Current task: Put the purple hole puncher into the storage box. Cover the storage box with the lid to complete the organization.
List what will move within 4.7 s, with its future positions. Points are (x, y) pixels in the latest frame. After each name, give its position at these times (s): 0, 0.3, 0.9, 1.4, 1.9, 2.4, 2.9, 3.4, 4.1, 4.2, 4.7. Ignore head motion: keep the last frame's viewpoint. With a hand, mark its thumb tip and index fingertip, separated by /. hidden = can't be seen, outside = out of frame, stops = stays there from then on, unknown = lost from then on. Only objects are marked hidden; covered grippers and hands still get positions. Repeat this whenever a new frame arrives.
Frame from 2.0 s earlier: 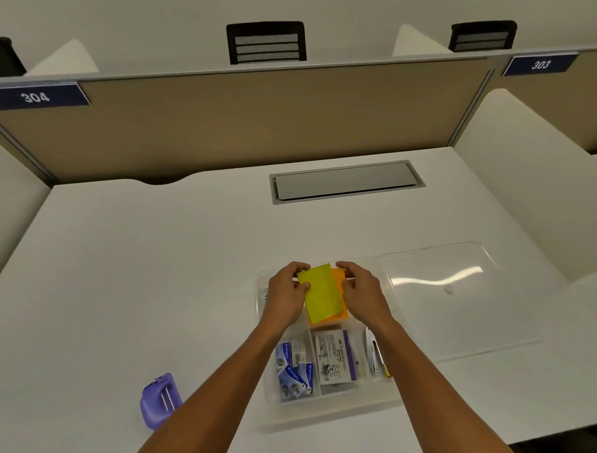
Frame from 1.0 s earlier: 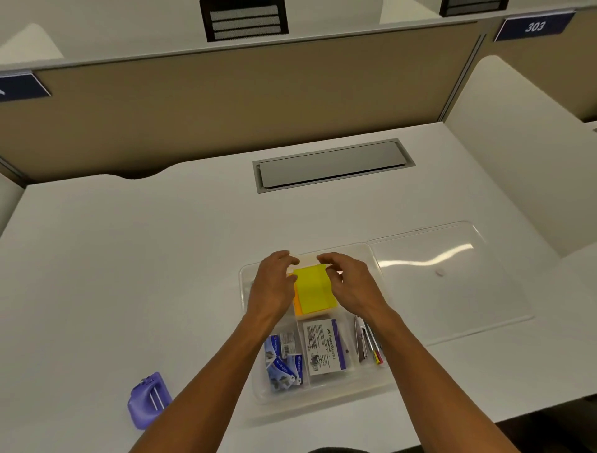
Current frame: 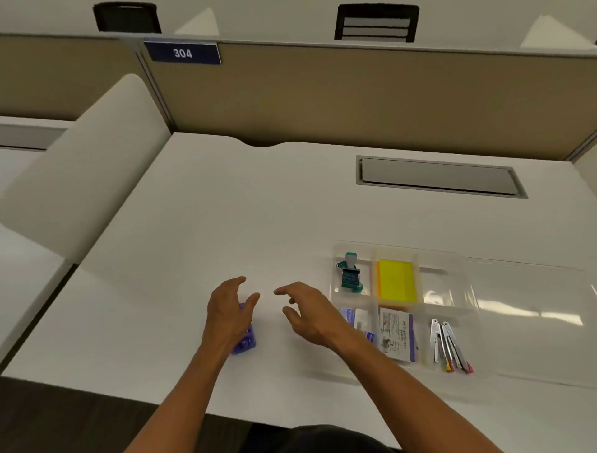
purple hole puncher: (245, 336) (238, 328) (238, 323) (297, 284) (396, 279) (436, 276) (425, 283) (435, 285) stops
left hand: (256, 295)/(242, 278) (228, 311)/(220, 299) (226, 315)/(212, 300) (271, 305)/(247, 281) (320, 303)/(308, 279) (321, 307)/(310, 283) (320, 305)/(310, 283) (321, 305)/(310, 283) (384, 260)/(379, 242) (412, 263)/(407, 242) (530, 293)/(526, 265)
right hand: (284, 306)/(275, 288) (245, 340)/(242, 304) (231, 347)/(237, 307) (282, 304)/(302, 267) (376, 295)/(399, 263) (423, 287)/(441, 258) (427, 297)/(433, 269) (476, 291)/(482, 271) (541, 325)/(550, 308) (550, 325)/(559, 306) outside

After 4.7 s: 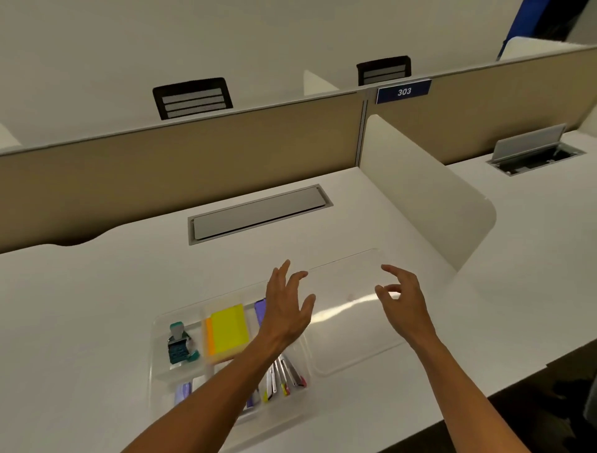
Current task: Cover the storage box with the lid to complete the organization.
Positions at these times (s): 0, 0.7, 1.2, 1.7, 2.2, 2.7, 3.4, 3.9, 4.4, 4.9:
clear plastic lid: (350, 309) (351, 306) (368, 318) (375, 288) (351, 269) (291, 246) (240, 354) (234, 361) (235, 354) (232, 354)
left hand: (313, 294)/(305, 271) (345, 321)/(324, 293) (348, 321)/(326, 304) (299, 298)/(317, 286) (268, 280)/(272, 263) (191, 257)/(197, 253) (153, 359)/(142, 338) (155, 371)/(145, 354) (159, 362)/(150, 345) (200, 340)/(183, 314)
right hand: (379, 287)/(382, 267) (396, 296)/(409, 279) (402, 306)/(421, 294) (441, 294)/(439, 274) (431, 269)/(419, 256) (383, 248)/(379, 216) (306, 319)/(309, 299) (290, 331)/(291, 321) (279, 321)/(294, 304) (246, 315)/(270, 283)

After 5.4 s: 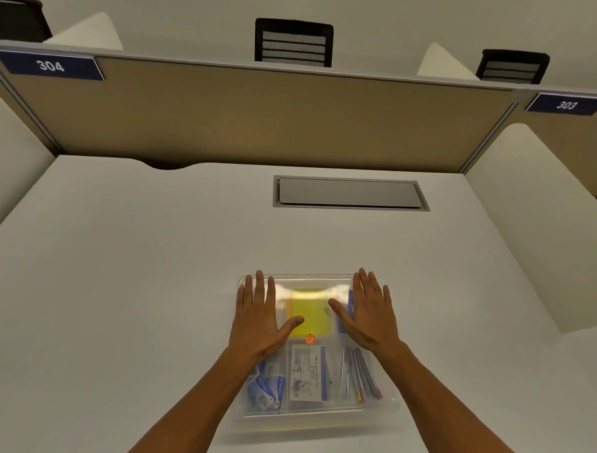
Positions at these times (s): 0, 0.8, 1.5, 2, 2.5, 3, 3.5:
clear plastic lid: (310, 341) (308, 338) (307, 334) (308, 324) (308, 298) (308, 290) (311, 289)
clear compartment storage box: (310, 350) (310, 350) (306, 343) (306, 332) (306, 306) (306, 298) (309, 296)
left hand: (301, 316)/(268, 274) (289, 344)/(265, 296) (293, 360)/(267, 310) (295, 349)/(268, 300) (293, 316)/(271, 274) (293, 306)/(272, 268) (296, 301)/(273, 260)
right hand: (335, 302)/(357, 273) (339, 334)/(363, 293) (330, 355)/(354, 311) (328, 344)/(353, 301) (327, 315)/(349, 278) (330, 306)/(348, 273) (332, 303)/(349, 270)

